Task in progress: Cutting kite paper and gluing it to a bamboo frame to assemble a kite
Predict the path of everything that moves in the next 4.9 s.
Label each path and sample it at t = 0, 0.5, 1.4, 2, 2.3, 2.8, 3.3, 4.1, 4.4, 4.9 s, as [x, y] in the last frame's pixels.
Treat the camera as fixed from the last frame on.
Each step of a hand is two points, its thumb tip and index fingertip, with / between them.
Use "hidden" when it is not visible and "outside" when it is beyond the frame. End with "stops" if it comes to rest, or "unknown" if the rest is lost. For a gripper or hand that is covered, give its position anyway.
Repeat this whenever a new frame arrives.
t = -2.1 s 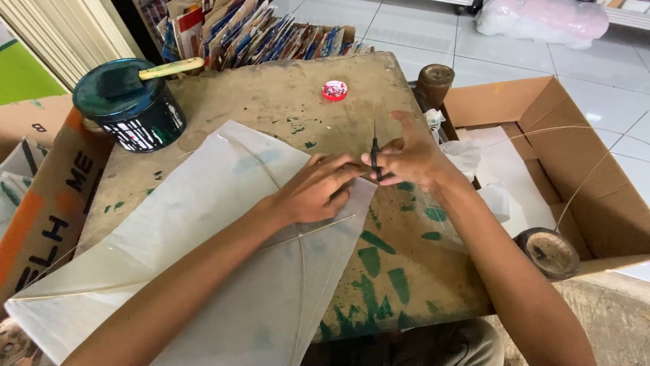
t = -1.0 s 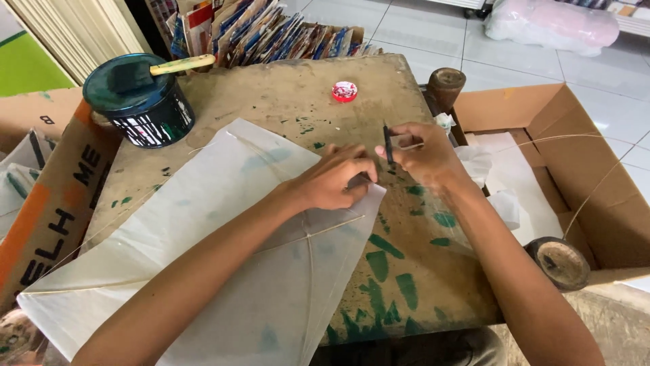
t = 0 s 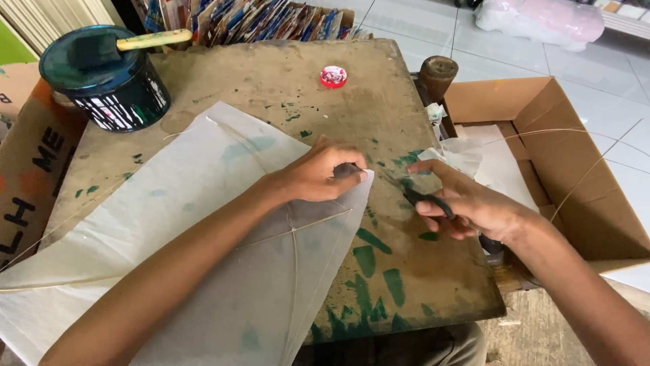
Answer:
black-handled scissors: [414, 195] [402, 222] [393, 225] [392, 225] [393, 224] [392, 224] [392, 225] [388, 222] stops
right hand: [417, 210]/[405, 177] [404, 236]/[397, 201] [396, 243]/[393, 204] [393, 241]/[391, 206] [393, 240]/[392, 204] [394, 241]/[393, 203] [396, 243]/[395, 205] [391, 243]/[394, 205] [389, 240]/[395, 204] [387, 239]/[390, 203]

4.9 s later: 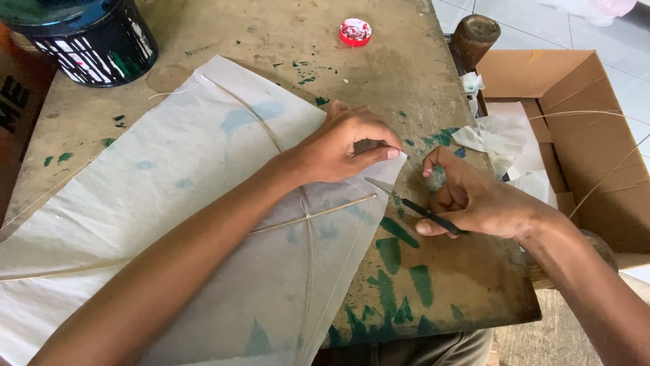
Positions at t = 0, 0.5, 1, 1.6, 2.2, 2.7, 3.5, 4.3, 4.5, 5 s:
black-handled scissors: [415, 208] [412, 206] [407, 203] [400, 200] [396, 197] [390, 193] [391, 195] [388, 189] [388, 188] [384, 185]
left hand: [397, 155]/[401, 155] [397, 154]/[400, 157] [397, 153]/[398, 156] [397, 153]/[403, 153] [399, 153]/[400, 155] [396, 150]/[398, 152] [349, 133]/[371, 132] [353, 131]/[363, 137] stops
right hand: [417, 230]/[421, 189] [415, 227]/[419, 186] [408, 229]/[411, 179] [404, 228]/[407, 177] [398, 227]/[400, 173] [391, 222]/[393, 172] [396, 225]/[400, 171] [388, 220]/[392, 165] [389, 222]/[393, 165] [385, 215]/[388, 159]

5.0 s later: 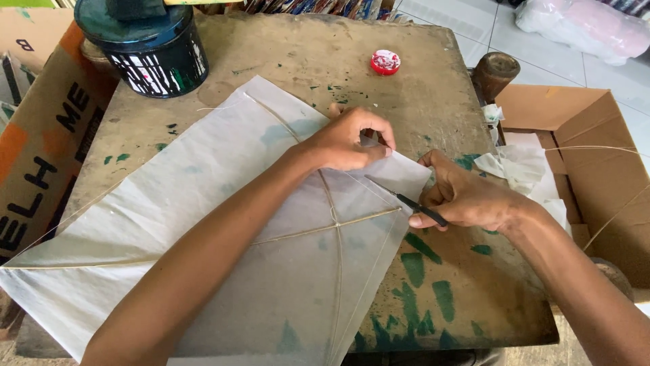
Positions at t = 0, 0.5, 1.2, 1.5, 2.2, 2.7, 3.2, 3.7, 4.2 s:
black-handled scissors: [409, 202] [404, 199] [396, 195] [392, 192] [385, 187] [381, 185] [376, 180] stops
left hand: [385, 151]/[393, 156] [385, 150]/[393, 155] [388, 149]/[396, 155] [388, 147]/[396, 155] [386, 147]/[396, 151] [387, 147]/[397, 151] [388, 144]/[397, 147] [378, 120]/[390, 134] [355, 137]/[362, 138]
right hand: [410, 230]/[413, 179] [407, 229]/[409, 179] [399, 224]/[400, 176] [394, 221]/[398, 173] [386, 215]/[394, 171] [379, 202]/[390, 159] [373, 198]/[384, 155] [374, 203]/[384, 160] [375, 206]/[385, 160]

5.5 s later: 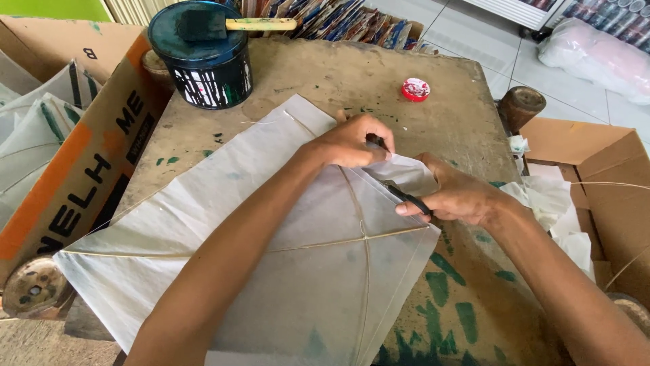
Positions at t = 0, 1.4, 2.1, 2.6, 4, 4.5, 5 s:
black-handled scissors: [398, 193] [391, 185] [388, 185] [385, 181] stops
left hand: [385, 153]/[394, 156] [387, 154]/[395, 155] [389, 155]/[393, 156] [391, 154]/[396, 154] [382, 132]/[390, 146] [373, 123]/[380, 137] [366, 113]/[377, 127]
right hand: [396, 219]/[404, 179] [389, 204]/[399, 172] [383, 203]/[392, 168] [381, 202]/[385, 176] [376, 196]/[386, 163] [377, 199]/[389, 163] [373, 200]/[382, 161]

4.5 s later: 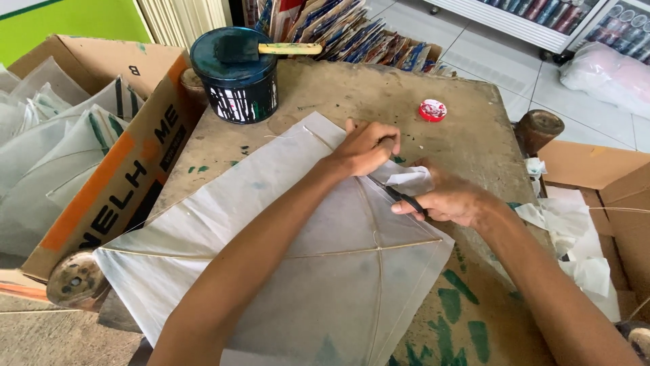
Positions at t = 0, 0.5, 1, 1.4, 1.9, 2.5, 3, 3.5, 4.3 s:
black-handled scissors: [396, 194] [397, 196] [397, 197] [396, 195] [395, 193] [390, 186] stops
left hand: [388, 142]/[395, 155] [382, 132]/[392, 145] [360, 142]/[369, 144] [358, 143]/[363, 147] stops
right hand: [391, 213]/[403, 180] [386, 214]/[396, 178] [386, 218]/[399, 181] [388, 219]/[400, 183] [385, 213]/[400, 180] [379, 199]/[389, 172] [377, 197]/[390, 168] [378, 201]/[391, 171] [379, 204]/[392, 170]

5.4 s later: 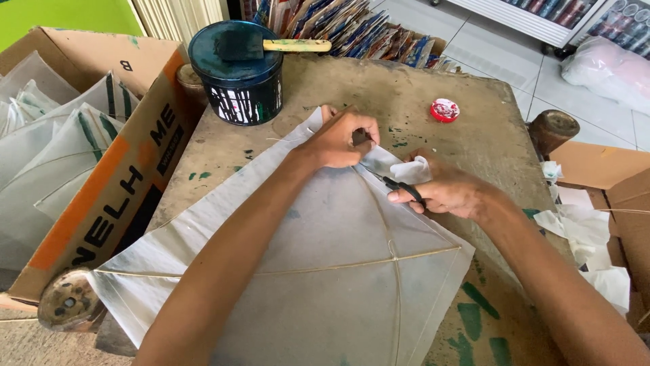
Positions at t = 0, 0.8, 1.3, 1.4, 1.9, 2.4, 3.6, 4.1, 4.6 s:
black-handled scissors: [394, 185] [388, 179] [385, 177] [385, 178] [385, 179] [384, 179] [381, 176] [383, 174] [377, 171]
left hand: [373, 147]/[375, 145] [372, 146]/[376, 143] [374, 146]/[376, 141] [373, 145]/[376, 142] [373, 146]/[375, 143] [373, 148]/[375, 143] [359, 130]/[367, 138] [345, 123]/[355, 125] [346, 123]/[353, 123]
right hand: [388, 203]/[398, 173] [379, 195]/[390, 180] [377, 194]/[390, 185] [378, 196]/[389, 188] [375, 196]/[386, 179] [376, 196]/[386, 178] [374, 192]/[379, 181] [372, 188]/[382, 178] [366, 188]/[378, 180]

